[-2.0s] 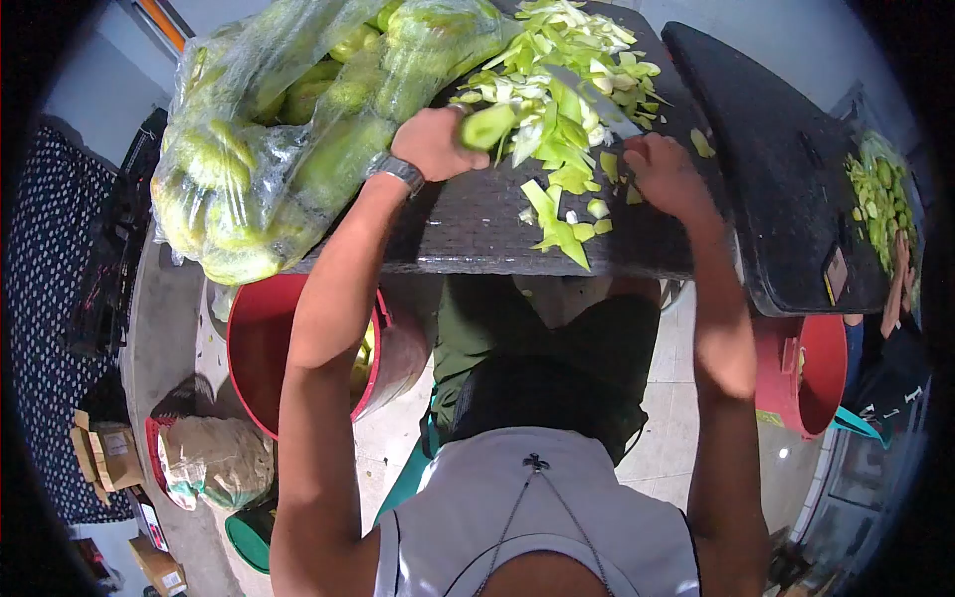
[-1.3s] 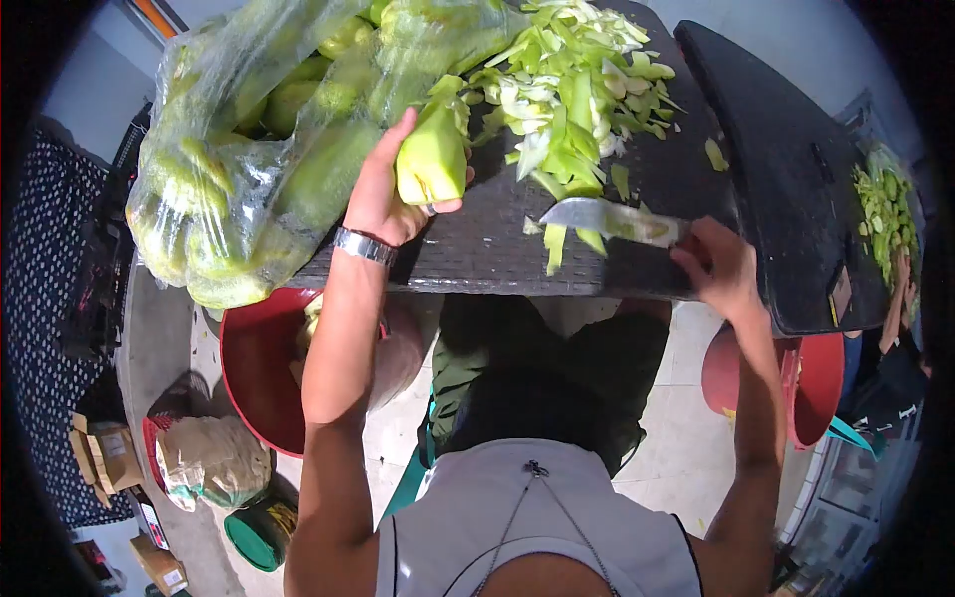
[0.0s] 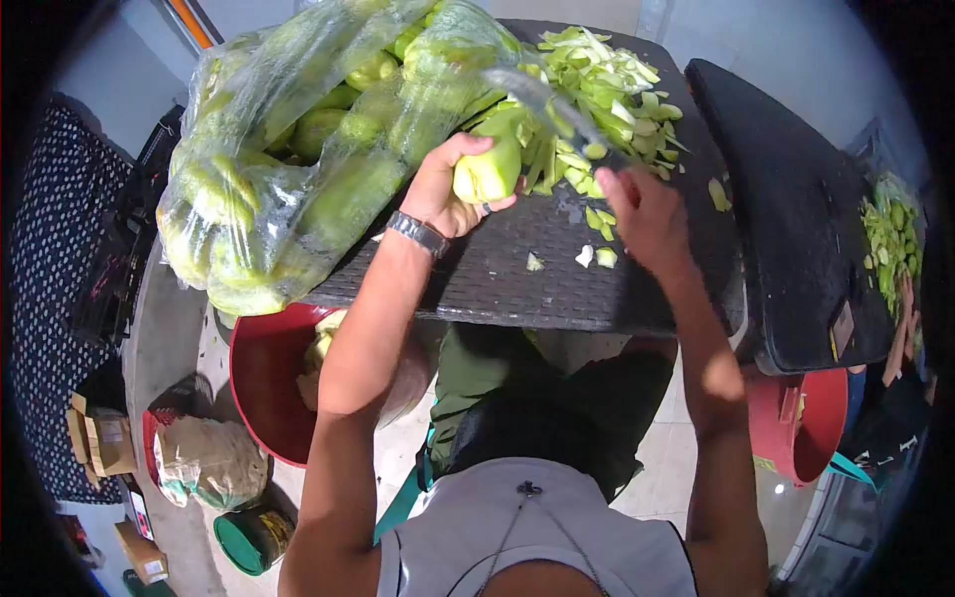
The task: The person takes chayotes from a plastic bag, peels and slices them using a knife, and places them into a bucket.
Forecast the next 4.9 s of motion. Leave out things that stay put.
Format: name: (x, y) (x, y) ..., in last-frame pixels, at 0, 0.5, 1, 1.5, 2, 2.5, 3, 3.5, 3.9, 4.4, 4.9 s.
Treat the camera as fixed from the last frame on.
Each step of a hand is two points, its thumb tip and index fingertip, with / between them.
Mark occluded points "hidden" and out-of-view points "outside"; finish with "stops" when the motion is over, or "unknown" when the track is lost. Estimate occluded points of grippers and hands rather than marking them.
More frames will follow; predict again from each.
knife with red handle: (576, 128) (616, 130) (658, 134) (576, 183) (524, 217) (504, 254) (514, 252) (507, 266) (536, 243) (598, 298) (599, 254)
peeled chayote, later a half: (488, 161) (503, 168) (508, 195) (493, 195) (523, 189) (528, 199) (545, 218) (537, 228) (545, 233) (577, 279) (580, 248)
left hand: (488, 137)/(512, 142) (473, 124)/(511, 131) (483, 151)/(519, 157) (464, 153)/(514, 147) (485, 150)/(524, 148) (501, 158)/(538, 161) (503, 180)/(540, 166) (508, 179)/(558, 186) (498, 181)/(526, 175) (611, 304)/(628, 207) (591, 286)/(606, 216)
right hand: (600, 180)/(624, 198) (621, 183)/(643, 215) (653, 158)/(646, 175) (596, 234)/(616, 230) (555, 289)/(594, 197) (543, 294)/(577, 192) (551, 293)/(579, 194) (550, 301)/(566, 210) (575, 283)/(589, 213) (606, 290)/(623, 229) (615, 291)/(641, 236)

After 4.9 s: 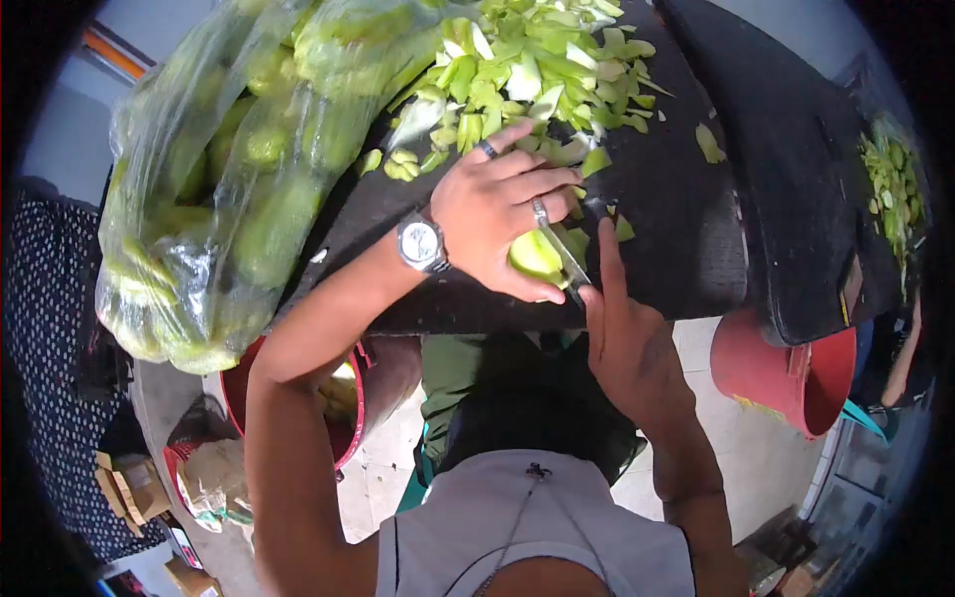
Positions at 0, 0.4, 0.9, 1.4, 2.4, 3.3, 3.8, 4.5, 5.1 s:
knife with red handle: (561, 252) (537, 263) (560, 259) (749, 262) (500, 243) (542, 250) (539, 243) (531, 260) (544, 228)
peeled chayote, later a half: (537, 248) (526, 249) (524, 274) (493, 281) (444, 178) (454, 204) (461, 203) (480, 209) (387, 168)
left hand: (557, 291)/(566, 202) (529, 291)/(540, 201) (534, 250)/(518, 150) (525, 292)/(434, 227) (402, 172)/(452, 151) (399, 162)/(449, 139) (421, 151)/(471, 140) (436, 167)/(507, 151) (324, 156)/(371, 119)
right hand: (585, 297)/(614, 223) (571, 304)/(584, 230) (579, 283)/(602, 236) (658, 282)/(654, 247) (525, 270)/(557, 193) (557, 279)/(545, 231) (550, 270)/(546, 215) (540, 272)/(526, 242) (564, 298)/(562, 239)

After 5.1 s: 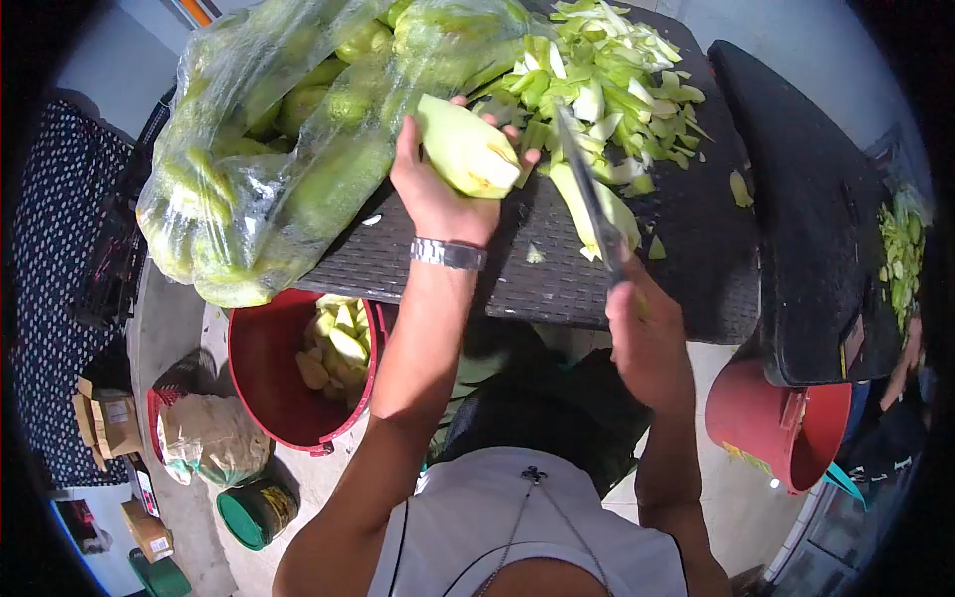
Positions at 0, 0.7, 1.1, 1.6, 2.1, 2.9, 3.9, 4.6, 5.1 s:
knife with red handle: (600, 224) (499, 244) (514, 219) (537, 89) (600, 99) (583, 213) (565, 210) (511, 233) (513, 236)
peeled chayote, later a half: (467, 148) (517, 184) (534, 200) (524, 135) (516, 91) (523, 160) (481, 142) (511, 162) (511, 170)
left hand: (412, 123)/(463, 101) (450, 158)/(511, 134) (479, 186)/(526, 157) (478, 56)/(521, 56) (470, 59)/(523, 53) (490, 110)/(533, 106) (426, 109)/(480, 92) (444, 135)/(507, 111) (444, 153)/(506, 126)
right hand: (610, 285)/(611, 238) (524, 286)/(581, 205) (537, 266)/(578, 202) (557, 111)/(562, 136) (618, 77)/(605, 115) (600, 225)/(575, 274) (580, 260)/(563, 253) (528, 276)/(563, 228) (528, 279)/(566, 224)

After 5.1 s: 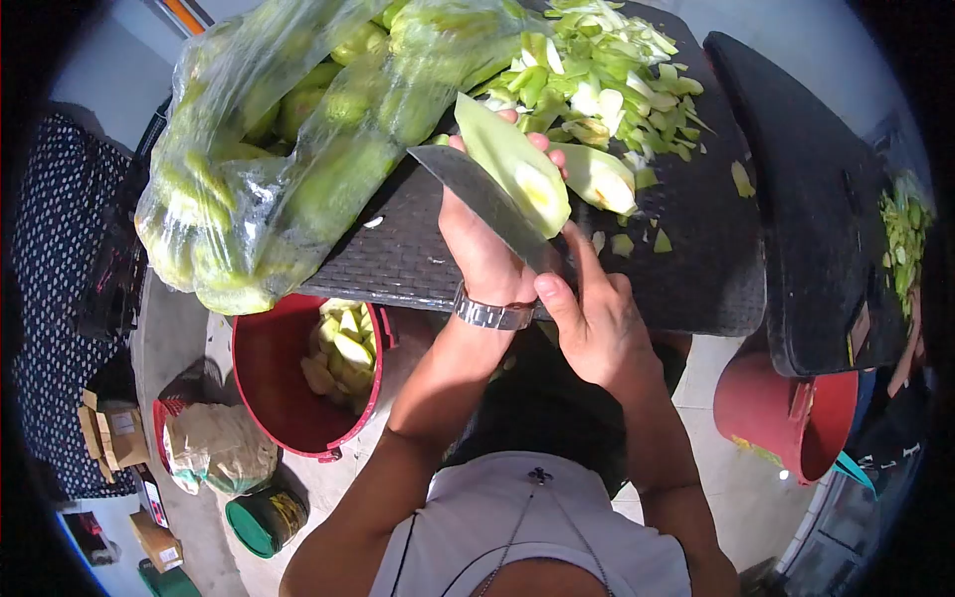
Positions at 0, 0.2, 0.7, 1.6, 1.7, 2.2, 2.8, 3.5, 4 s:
knife with red handle: (518, 233) (523, 221) (519, 212) (588, 203) (588, 218) (592, 234) (587, 232) (625, 136) (671, 168)
peeled chayote, later a half: (513, 166) (531, 184) (536, 190) (519, 182) (521, 183) (523, 187) (544, 211) (493, 133) (435, 217)
left hand: (445, 150)/(507, 121) (471, 170)/(518, 137) (467, 178)/(515, 144) (470, 138)/(524, 128) (471, 139)/(520, 130) (480, 135)/(525, 128) (516, 152)/(578, 160) (453, 87)/(492, 94) (437, 257)/(462, 179)
right hand: (535, 275)/(571, 219) (539, 265)/(575, 214) (542, 250)/(579, 203) (631, 206)/(567, 252) (616, 229)/(571, 252) (610, 254)/(590, 279) (599, 245)/(578, 283) (609, 160)/(624, 172) (659, 179)/(656, 199)

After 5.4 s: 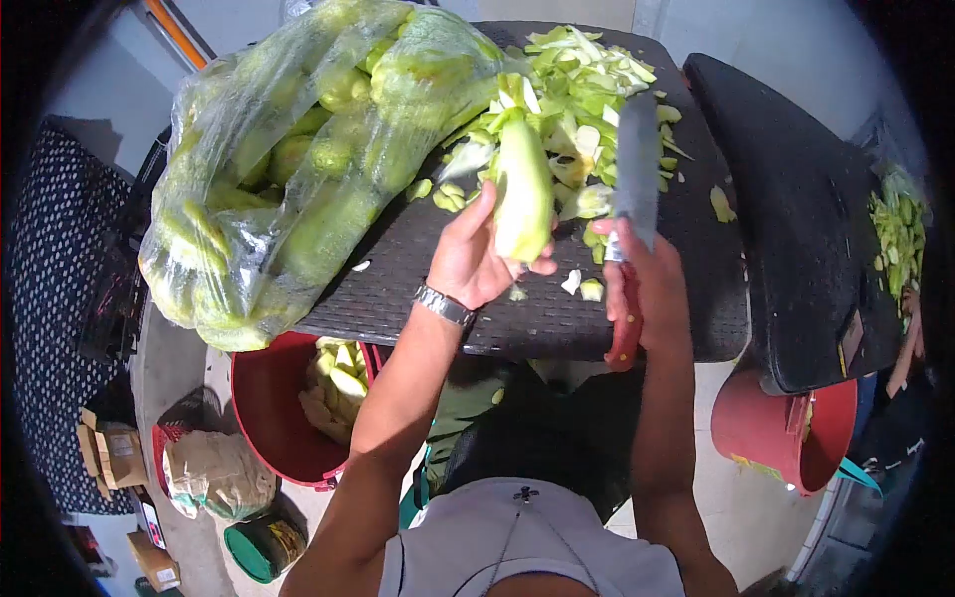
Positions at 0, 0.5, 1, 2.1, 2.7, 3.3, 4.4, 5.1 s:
knife with red handle: (633, 224) (632, 230) (594, 297) (578, 298) (585, 258) (518, 286) (509, 276) (507, 286)
peeled chayote half: (522, 191) (528, 236) (529, 237) (538, 248) (472, 211) (496, 223) (522, 244) (527, 257)
left hand: (489, 181)/(538, 189) (493, 187)/(554, 174) (485, 186)/(534, 190) (505, 196)/(566, 193) (410, 170)/(474, 161) (417, 195)/(491, 180) (426, 228)/(501, 197) (396, 242)/(499, 210)
right hand: (616, 221)/(596, 235) (625, 244)/(602, 250) (602, 321)/(610, 264) (586, 312)/(590, 261) (587, 312)/(591, 258) (531, 333)/(576, 276) (540, 313)/(563, 268) (521, 333)/(574, 272)

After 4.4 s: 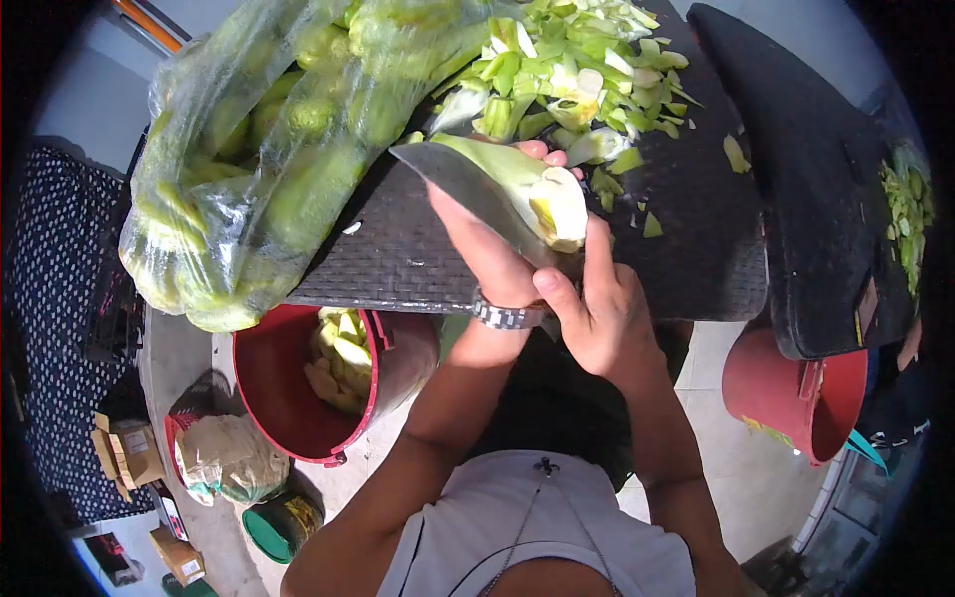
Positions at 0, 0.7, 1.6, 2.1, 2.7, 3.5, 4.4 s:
knife with red handle: (510, 227) (508, 238) (515, 229) (611, 220) (609, 232) (603, 241) (588, 226)
peeled chayote half: (522, 188) (527, 202) (546, 209) (482, 160) (523, 181) (544, 194) (545, 169)
left hand: (412, 177)/(496, 139) (379, 196)/(495, 152) (441, 169)/(524, 164) (429, 116)/(492, 110) (468, 123)/(528, 118) (496, 132)/(549, 128) (502, 115)/(549, 118)
right hand: (546, 267)/(571, 216) (526, 290)/(583, 221) (547, 266)/(589, 219) (613, 253)/(594, 268) (615, 260)/(609, 255) (599, 260)/(594, 264) (559, 225)/(562, 232)

